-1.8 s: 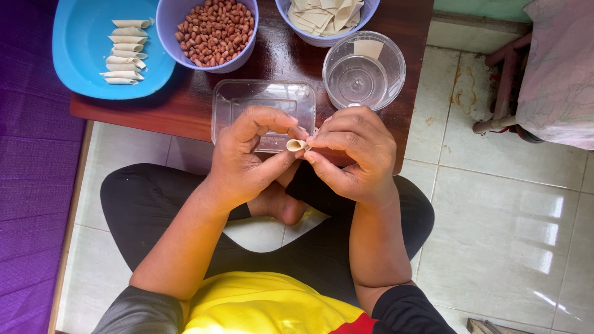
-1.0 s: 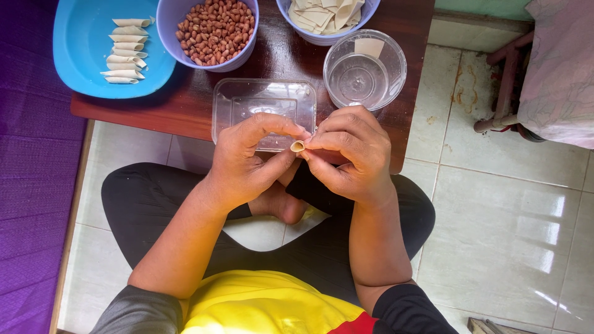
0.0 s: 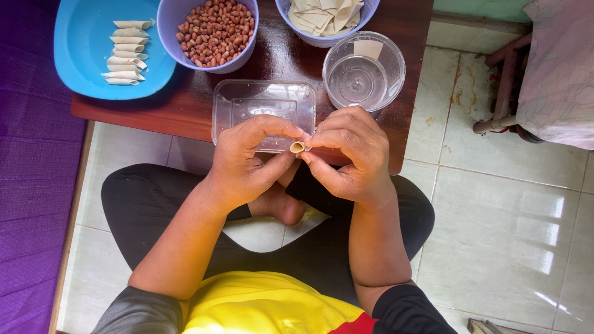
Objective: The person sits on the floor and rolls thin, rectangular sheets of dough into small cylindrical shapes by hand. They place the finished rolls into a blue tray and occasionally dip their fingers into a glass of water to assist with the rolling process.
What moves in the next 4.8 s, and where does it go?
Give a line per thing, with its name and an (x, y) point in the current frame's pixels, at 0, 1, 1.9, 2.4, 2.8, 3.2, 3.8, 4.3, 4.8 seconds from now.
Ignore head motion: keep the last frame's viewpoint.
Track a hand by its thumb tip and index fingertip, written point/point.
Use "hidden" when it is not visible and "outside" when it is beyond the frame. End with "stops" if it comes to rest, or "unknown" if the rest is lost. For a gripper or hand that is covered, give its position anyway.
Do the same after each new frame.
small cream dough roll: (298, 148) (302, 149) (303, 146) (300, 138) (298, 136) (293, 138) (277, 146) (266, 161) (261, 182)
left hand: (297, 148)/(297, 131) (296, 145)/(300, 133) (303, 145)/(302, 131) (303, 143)/(298, 124) (300, 143)/(294, 118) (297, 145)/(292, 121) (276, 157)/(268, 131) (264, 172)/(255, 148) (251, 201)/(241, 166)
right hand: (301, 146)/(306, 143) (303, 139)/(306, 133) (307, 135)/(305, 130) (305, 134)/(306, 128) (306, 131)/(305, 128) (301, 138)/(305, 127) (285, 151)/(290, 127) (273, 166)/(276, 150) (268, 186)/(271, 175)

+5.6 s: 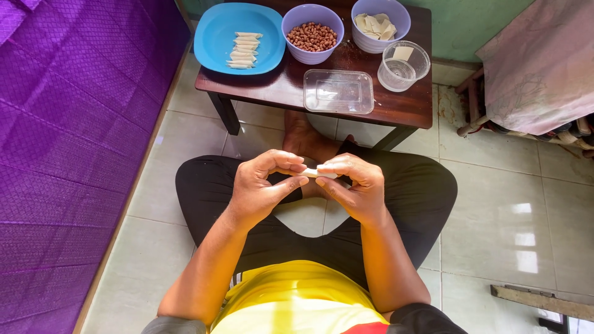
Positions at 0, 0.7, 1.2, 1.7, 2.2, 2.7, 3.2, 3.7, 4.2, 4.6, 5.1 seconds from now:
small cream dough roll: (317, 173) (297, 169) (285, 156) (297, 124) (322, 117) (337, 116) stops
left hand: (306, 182)/(303, 161) (283, 177)/(281, 157) (274, 164)/(270, 145) (291, 140)/(291, 117) (316, 134)/(312, 114) (331, 130)/(328, 111) (335, 120)/(333, 104) (335, 119)/(335, 104) (336, 118)/(333, 108) stops
right hand: (316, 178)/(318, 173) (295, 172)/(294, 169) (286, 159)/(286, 153) (301, 127)/(300, 124) (326, 109)/(327, 108) (338, 117)/(340, 113) (338, 117)/(341, 108) (337, 122)/(338, 112) (337, 121)/(341, 111) (336, 119)/(340, 109) (336, 116)/(340, 112)

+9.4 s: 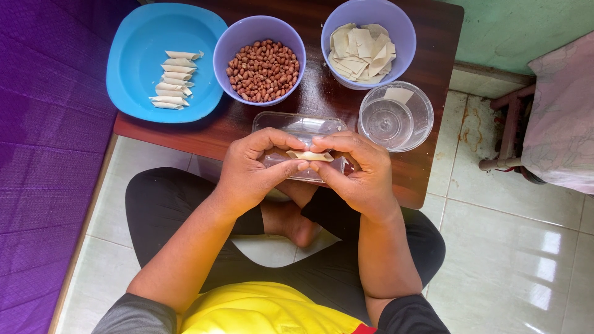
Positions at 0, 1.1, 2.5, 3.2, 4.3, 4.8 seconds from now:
small cream dough roll: (310, 156) (297, 157) (201, 72) (228, 59) stops
left hand: (302, 167)/(300, 145) (296, 169)/(290, 144) (177, 70)/(178, 46) (202, 81)/(204, 56) (206, 83)/(211, 65) (206, 82)/(209, 63)
right hand: (309, 160)/(315, 142) (299, 159)/(300, 149) (219, 79)/(210, 71) (243, 57)/(237, 47) (245, 59)/(238, 55) (243, 56)/(237, 54)

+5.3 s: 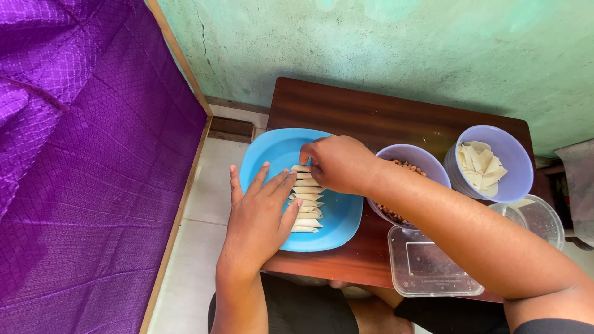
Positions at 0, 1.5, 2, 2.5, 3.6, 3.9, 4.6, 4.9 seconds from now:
left hand: (301, 199)/(295, 178) (302, 199)/(296, 177) (301, 198)/(297, 177) (307, 203)/(299, 175) (311, 211)/(299, 176) (311, 213)/(299, 177) (322, 226)/(303, 180) (334, 244)/(314, 191)
right hand: (316, 166)/(308, 160) (317, 165)/(306, 161) (320, 164)/(308, 157) (318, 180)/(310, 162) (314, 199)/(310, 161) (315, 204)/(313, 165) (330, 222)/(331, 175) (352, 253)/(359, 198)

